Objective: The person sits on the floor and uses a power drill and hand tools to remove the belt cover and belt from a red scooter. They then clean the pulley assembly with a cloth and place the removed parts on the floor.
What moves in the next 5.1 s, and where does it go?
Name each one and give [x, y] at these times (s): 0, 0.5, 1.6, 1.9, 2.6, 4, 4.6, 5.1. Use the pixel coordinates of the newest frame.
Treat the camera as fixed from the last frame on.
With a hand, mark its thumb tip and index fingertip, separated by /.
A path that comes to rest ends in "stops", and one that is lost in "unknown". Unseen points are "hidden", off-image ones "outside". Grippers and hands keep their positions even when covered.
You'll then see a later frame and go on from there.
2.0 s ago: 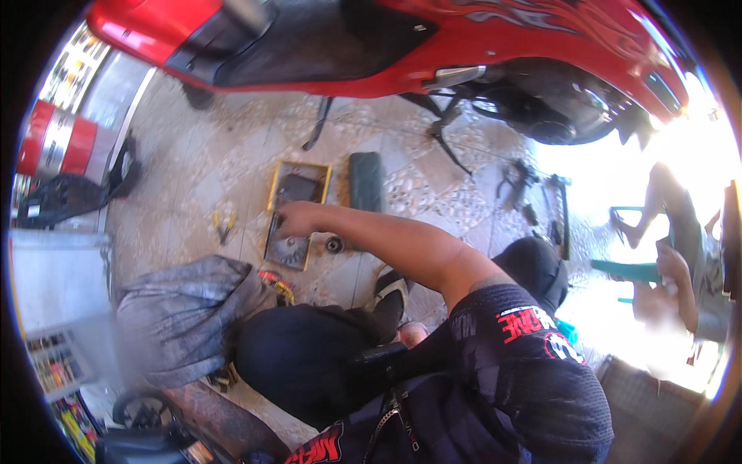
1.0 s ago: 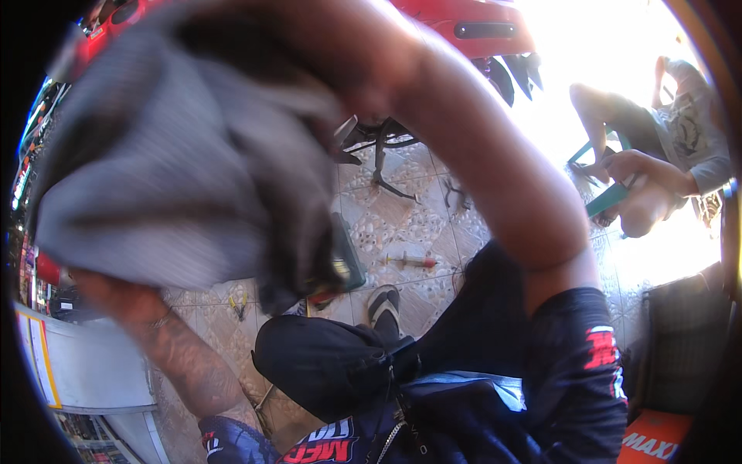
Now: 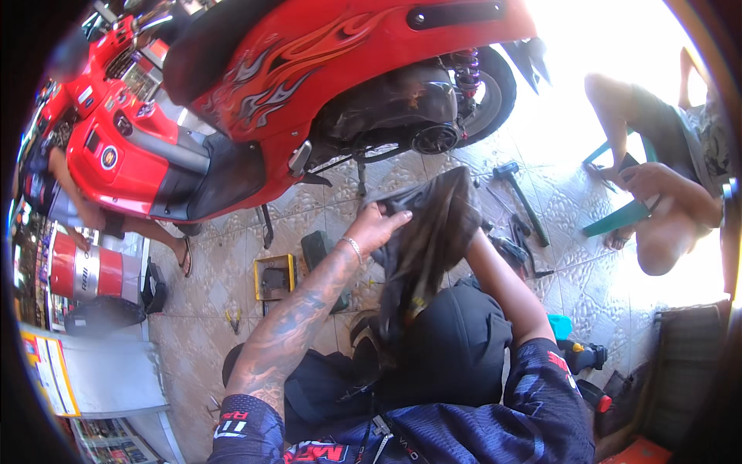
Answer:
grey cloth rag: [427, 238] [423, 172] [436, 179] [451, 217] [456, 271] [448, 222] [420, 233] [456, 225]
dark round clutch bell: [435, 138] [433, 142] [430, 149] [430, 191] [430, 258] [415, 229] [418, 230] [438, 219]
left hand: [409, 216]/[403, 206] [403, 209]/[372, 194] [393, 210]/[361, 203] [393, 219]/[365, 211] [401, 258]/[370, 251] [391, 225]/[404, 231] [389, 239]/[374, 240] [397, 247]/[376, 244]
right hand: [418, 208]/[421, 181] [414, 154]/[419, 145] [422, 173]/[425, 159] [419, 205]/[423, 186] [431, 261]/[425, 247] [431, 225]/[427, 209] [417, 237]/[409, 231] [446, 214]/[445, 210]

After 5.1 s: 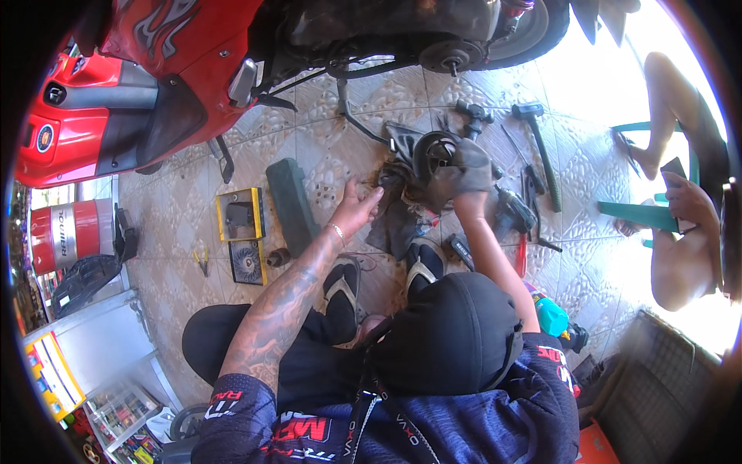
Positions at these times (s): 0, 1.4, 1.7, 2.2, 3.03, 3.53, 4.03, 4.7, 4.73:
grey cloth rag: [461, 174] [425, 172] stops
dark round clutch bell: [438, 158] [424, 195] stops
grease syringe with red tip: hidden [365, 195] [368, 156] [322, 144] [198, 196] [199, 212] [213, 223] [228, 228] [228, 226]
left hand: [382, 190]/[357, 179] [366, 211]/[334, 197] [357, 205]/[331, 193] [344, 183]/[341, 176] [205, 215]/[207, 219] [205, 225]/[204, 231] [215, 231]/[215, 235] [229, 237]/[228, 244] [229, 237]/[228, 244]
right hand: [450, 158]/[449, 152] [384, 196]/[382, 187] [362, 169]/[367, 161] [316, 169]/[333, 160] [394, 215]/[404, 192] [404, 204]/[410, 183] [432, 184]/[441, 168] [373, 103]/[384, 103] [381, 100]/[389, 100]

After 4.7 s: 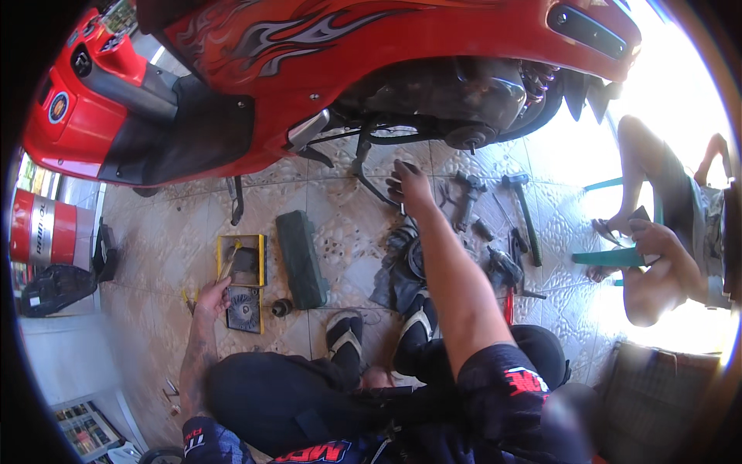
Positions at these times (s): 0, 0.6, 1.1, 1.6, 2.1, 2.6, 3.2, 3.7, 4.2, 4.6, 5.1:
grease syringe with red tip: [228, 266] [235, 260] [238, 260] [241, 258] [242, 257] [246, 265] [253, 260] [252, 263] [254, 270] stops
left hand: [228, 277]/[226, 284] [236, 270]/[235, 276] [234, 271]/[234, 276] [236, 270]/[235, 275] [239, 270]/[237, 276] [249, 272]/[246, 276] [259, 274]/[256, 276] [259, 274]/[241, 268] [226, 271]/[209, 263] [220, 264]/[201, 249] [228, 242]/[210, 223]
right hand: [398, 163]/[401, 163] [499, 136]/[489, 131] [483, 136]/[476, 132] [465, 146]/[464, 140] [425, 140]/[426, 140] [383, 165]/[382, 164] [401, 229]/[397, 208] [490, 237]/[489, 219] [473, 163]/[477, 149] [483, 124]/[475, 139] [490, 123]/[476, 127]

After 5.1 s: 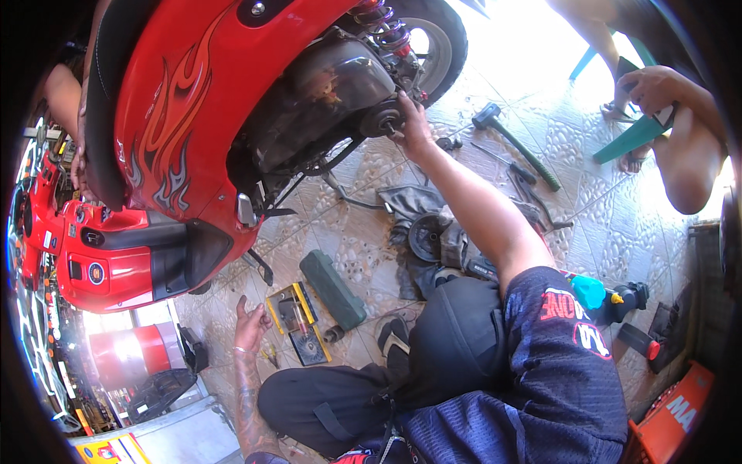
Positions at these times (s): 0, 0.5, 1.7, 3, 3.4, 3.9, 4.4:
left hand: [260, 306]/[245, 297] [264, 292]/[247, 280] [284, 269]/[261, 251] [309, 236]/[285, 219] [308, 185]/[296, 186] [296, 159]/[310, 159] [296, 160]/[310, 162]
right hand: [402, 93]/[404, 101] [388, 100]/[402, 105] [314, 163]/[344, 157] [317, 148]/[320, 149] [318, 142]/[319, 152] [315, 148]/[320, 155] [389, 141]/[395, 146]

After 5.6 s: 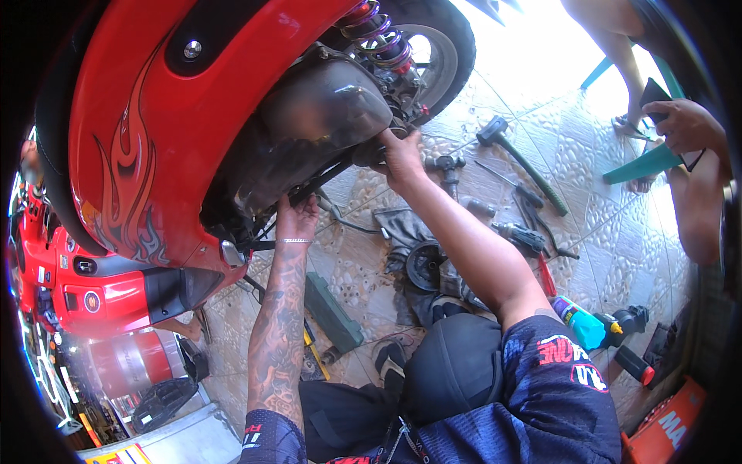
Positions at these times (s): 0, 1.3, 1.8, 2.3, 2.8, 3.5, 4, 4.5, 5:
metal clutch pulley assembly: [380, 147] [385, 155] [385, 153] [385, 152] [386, 152] [386, 153] [385, 157] [391, 170] [406, 203]
black toothed drive belt: [330, 173] [331, 184] [330, 183] [330, 184] [329, 184] [329, 184] [333, 184] [343, 184] [354, 206]
left hand: [283, 186]/[298, 185] [286, 191]/[304, 192] [287, 190]/[305, 191] [287, 189]/[306, 193] [286, 189]/[305, 192] [287, 188]/[307, 193] [290, 189]/[308, 189] [294, 199]/[310, 200] [308, 221]/[321, 221]
right hand: [374, 124]/[399, 127] [401, 135]/[404, 141] [415, 122]/[404, 129] [414, 128]/[412, 125] [413, 119]/[410, 117] [416, 123]/[395, 132] [382, 140]/[401, 143] [406, 164]/[414, 166] [421, 200]/[429, 195]

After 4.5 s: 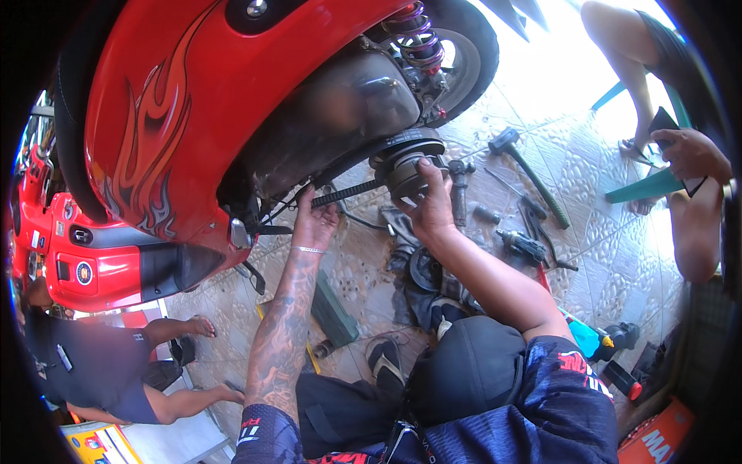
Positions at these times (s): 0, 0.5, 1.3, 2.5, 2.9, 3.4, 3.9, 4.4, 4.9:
metal clutch pulley assembly: [409, 166] [420, 200] [437, 178] [373, 302] [384, 291] stops
black toothed drive belt: [357, 176] [367, 199] [377, 189] [348, 267] [339, 270] [329, 277] [298, 292] [314, 340] [309, 332]
left hand: [306, 186]/[321, 190] [318, 209]/[330, 211] [331, 216]/[336, 214] [318, 283]/[322, 286] [306, 290]/[315, 294] [298, 294]/[311, 296] [249, 310]/[273, 300] [285, 329]/[283, 320] [298, 332]/[292, 321]
right hand: [425, 162]/[429, 165] [435, 198]/[441, 195] [458, 185]/[441, 165] [375, 315]/[377, 273] [388, 315]/[371, 281] [369, 247]/[353, 227] [284, 297]/[275, 255] [282, 350]/[279, 326] [292, 343]/[289, 319]

